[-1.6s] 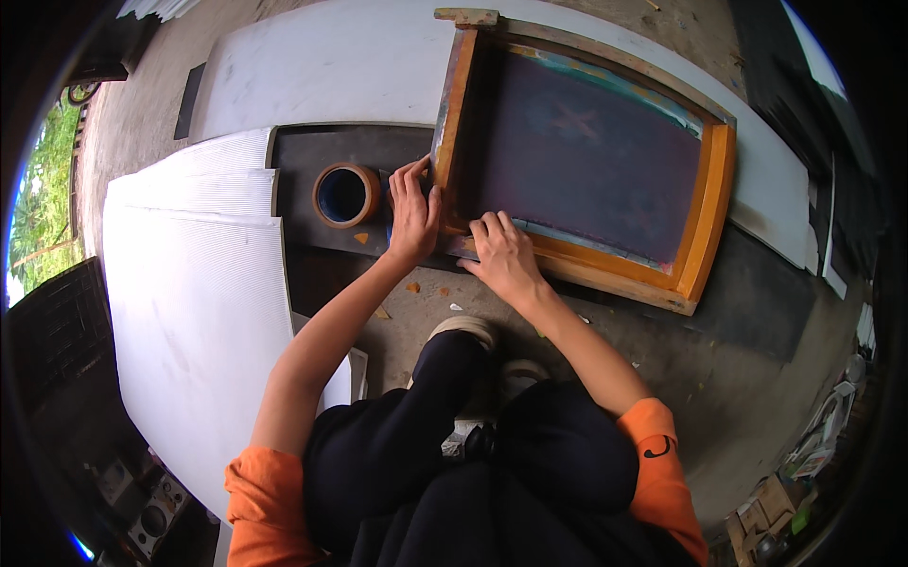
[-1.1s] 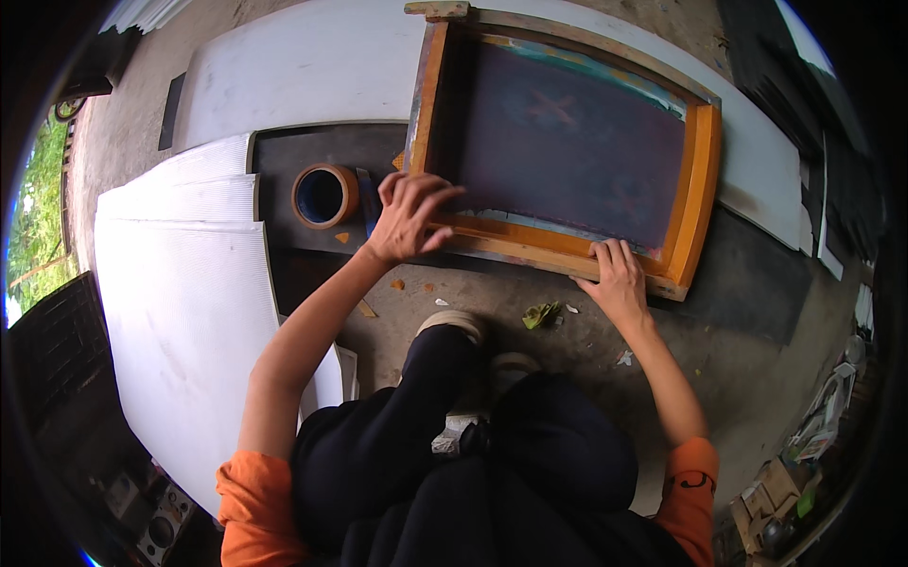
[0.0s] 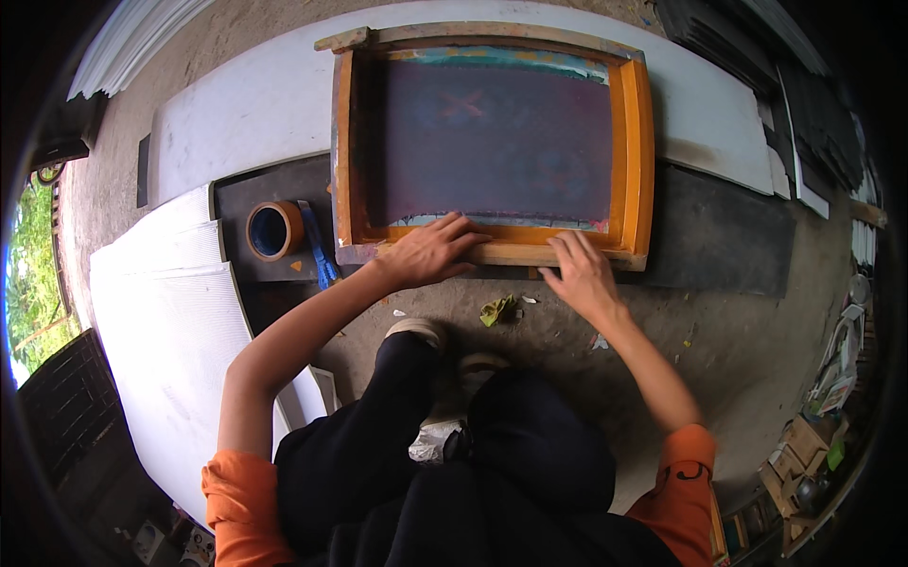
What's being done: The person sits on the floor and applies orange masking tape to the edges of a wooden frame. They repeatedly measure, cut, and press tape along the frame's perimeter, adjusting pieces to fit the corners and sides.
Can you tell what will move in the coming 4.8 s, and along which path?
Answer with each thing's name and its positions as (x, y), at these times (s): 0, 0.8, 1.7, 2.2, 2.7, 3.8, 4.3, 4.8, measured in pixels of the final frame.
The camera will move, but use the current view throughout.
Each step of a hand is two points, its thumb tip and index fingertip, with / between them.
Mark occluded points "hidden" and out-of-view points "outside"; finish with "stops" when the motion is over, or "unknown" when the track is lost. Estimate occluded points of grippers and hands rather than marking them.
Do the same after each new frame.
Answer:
left hand: (468, 270)/(479, 237) (470, 270)/(506, 224) (608, 265)/(623, 218) (605, 242)/(605, 206) (604, 226)/(600, 203) (595, 227)/(621, 196) (579, 238)/(609, 226) (479, 245)/(516, 238)
right hand: (544, 269)/(554, 244) (620, 264)/(612, 250) (637, 224)/(649, 203) stops

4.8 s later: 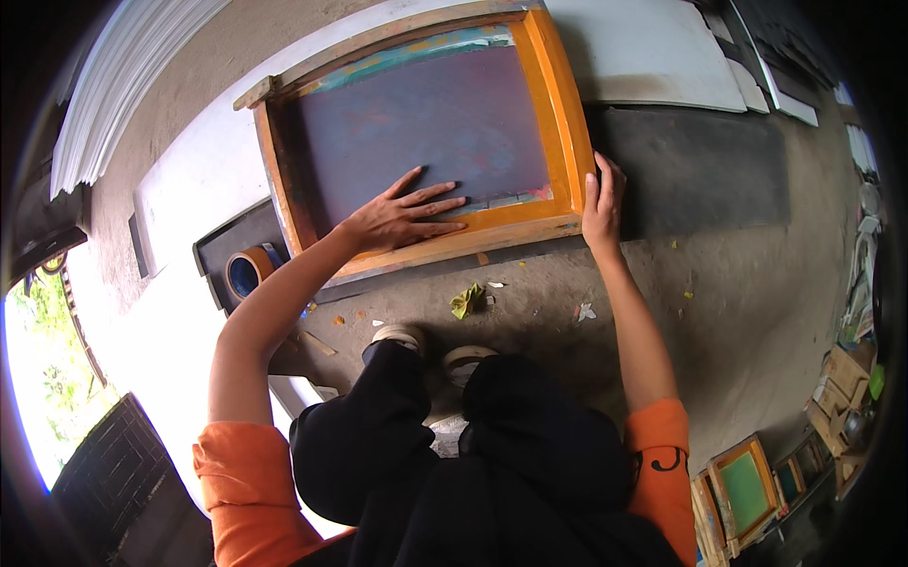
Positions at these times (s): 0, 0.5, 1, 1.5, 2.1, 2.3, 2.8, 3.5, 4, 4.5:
wooden screen printing frame: (423, 139) (417, 142) (415, 143) (415, 140) (417, 140) (422, 137) (414, 143) (398, 150) (370, 155) (357, 163)
left hand: (432, 243)/(465, 227) (489, 231)/(514, 225) (505, 239)/(524, 218) (523, 235)/(538, 191) (524, 221)/(533, 181) (556, 223)/(560, 181) (488, 228)/(493, 182) (354, 289)/(339, 239) (356, 287)/(309, 246) (364, 290)/(291, 233)
right hand: (590, 175)/(597, 153) (594, 177)/(600, 155) (595, 178)/(600, 156) (595, 178)/(599, 156) (591, 179)/(598, 156) (593, 179)/(599, 156) (595, 178)/(600, 156) (479, 232)/(493, 232) (485, 224)/(504, 217) (361, 244)/(350, 209)

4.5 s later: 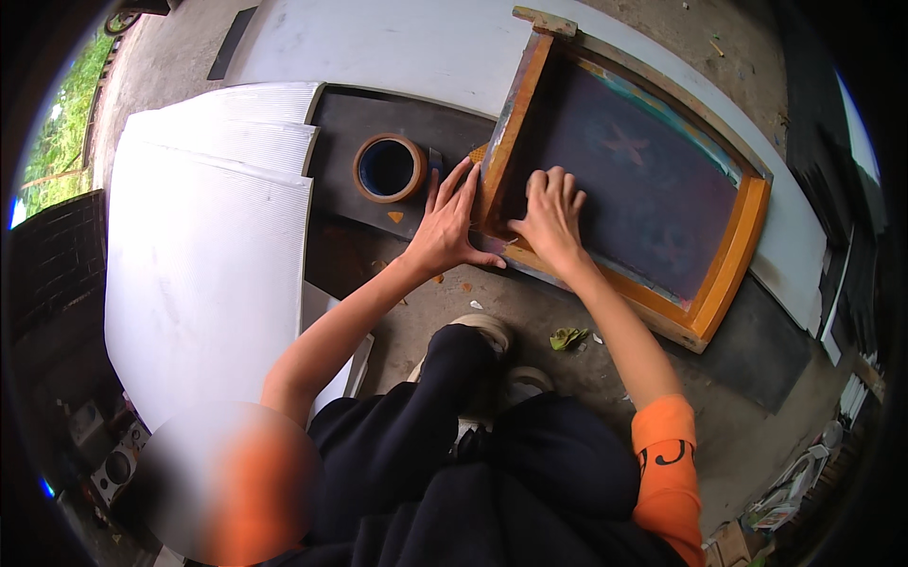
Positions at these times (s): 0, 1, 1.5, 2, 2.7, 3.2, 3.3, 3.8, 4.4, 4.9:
wooden screen printing frame: (624, 181) (621, 174) (625, 170) (630, 170) (644, 188) stops
roll of orange tape: (389, 167) (389, 167) (389, 167) (389, 167) (389, 167) (389, 167) (389, 167) (390, 164) (511, 265) outside
left hand: (501, 271)/(474, 165) (483, 213)/(483, 153) (478, 211)/(482, 157) (477, 210)/(479, 155) (464, 200)/(461, 154) (473, 194)/(481, 150) (478, 194)/(489, 155) (386, 200)/(395, 179) (446, 265)/(475, 248) outside
right hand: (515, 223)/(536, 188) (527, 217)/(534, 223) (525, 216)/(538, 193) (498, 222)/(509, 209) (660, 303)/(668, 309) (620, 297)/(640, 279) (629, 299)/(650, 281) (455, 187)/(447, 164) (548, 293)/(555, 223) outside

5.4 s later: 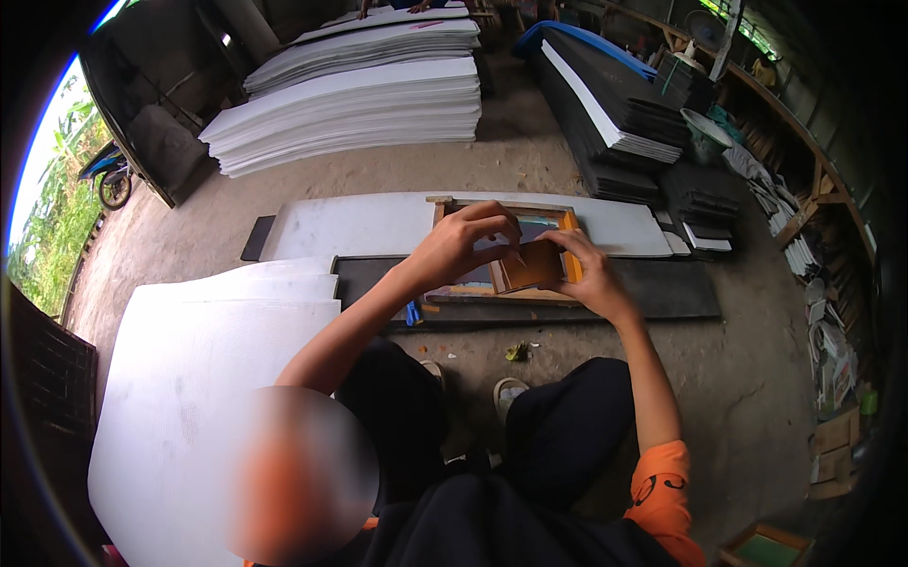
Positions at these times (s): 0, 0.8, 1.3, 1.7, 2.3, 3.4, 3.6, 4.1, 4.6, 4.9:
roll of orange tape: (529, 266) (509, 257) (516, 238) (423, 270) (394, 278) (383, 288) (388, 295) (399, 293) stops
long strip of orange tape: hidden hidden (544, 235) (529, 291) (494, 307) (491, 321) (494, 324) (503, 305) (494, 298) (495, 297)
left hand: (512, 254)/(513, 240) (519, 233)/(512, 217) (530, 256)/(512, 206) (443, 269)/(427, 269) (410, 276)/(394, 277) (403, 274)/(391, 279) (405, 282)/(392, 288) (416, 280)/(402, 283) (409, 283)/(392, 291) (404, 281)/(388, 292)
right hand: (544, 284)/(543, 235) (525, 232)/(531, 227) (546, 225)/(549, 225) (611, 281)/(612, 282) (584, 306)/(603, 305) (593, 317)/(614, 321) (591, 320)/(610, 322) (462, 312)/(447, 290) (436, 322)/(434, 319) (416, 314)/(425, 304)

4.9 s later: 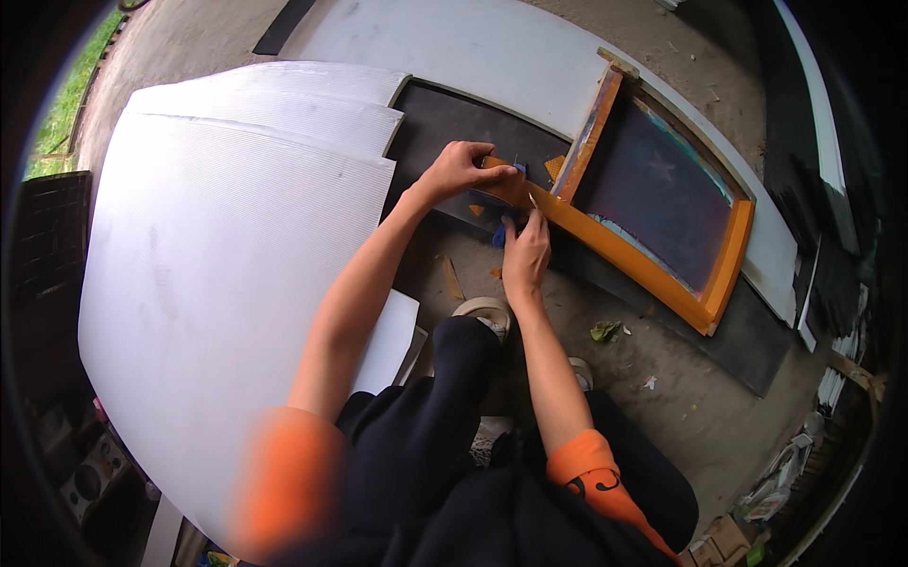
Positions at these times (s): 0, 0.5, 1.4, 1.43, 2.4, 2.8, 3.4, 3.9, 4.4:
roll of orange tape: (497, 179) (493, 177) (494, 177) (494, 177) (472, 125) (479, 151) stops
blue utility knife: (508, 215) (537, 262) (570, 233) (568, 236) (542, 172) (515, 213) stops
long strip of orange tape: (624, 255) (626, 254) (633, 261) (632, 262) (646, 270) (646, 270) (646, 270) (633, 269) (634, 269)
left hand: (515, 173)/(478, 168) (518, 171)/(491, 160) (514, 170)/(488, 159) (513, 169)/(487, 158) (479, 155)/(472, 139) (470, 180)/(479, 160) (518, 238)/(526, 221) (562, 203)/(565, 198) (558, 203)/(563, 198)
right hand: (507, 219)/(527, 210) (513, 279)/(534, 278) (549, 249)/(558, 255) (545, 254)/(555, 260) (518, 195)/(538, 189) (591, 229)/(595, 214) (701, 358)/(703, 350) (696, 312)/(701, 304) (698, 321)/(704, 317)

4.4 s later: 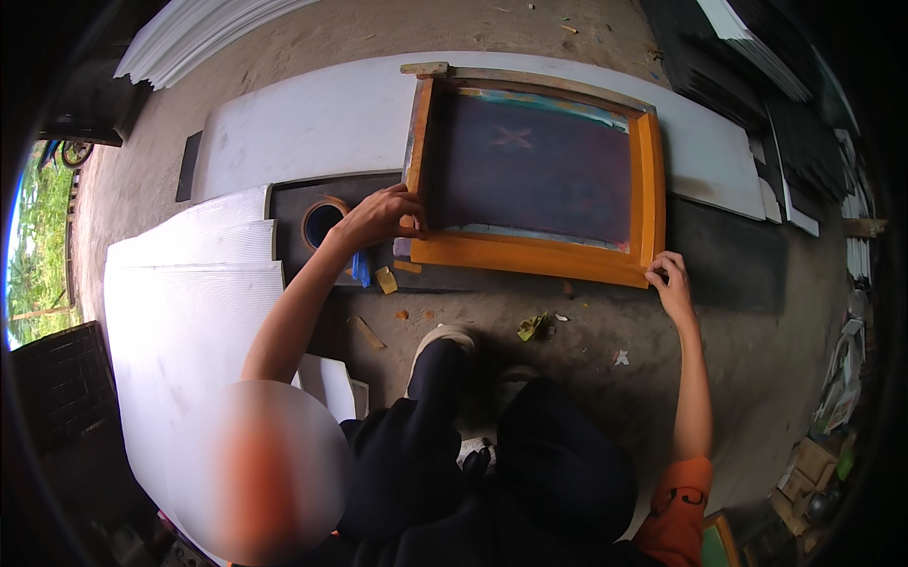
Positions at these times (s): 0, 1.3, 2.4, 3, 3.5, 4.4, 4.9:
long strip of orange tape: (531, 258) (634, 237) (575, 207) (543, 209) (528, 242) (529, 253) (530, 257)
left hand: (419, 234)/(422, 226) (293, 213)/(277, 194) (330, 168)/(320, 181) (417, 171)/(404, 174) (423, 213)/(410, 207) (420, 231)/(410, 225) (420, 236)/(410, 230)
right hand: (648, 274)/(653, 267) (810, 293)/(844, 274) (760, 239)/(752, 241) (672, 226)/(681, 236) (654, 251)/(660, 248) (643, 267)/(648, 272) (647, 266)/(650, 269)

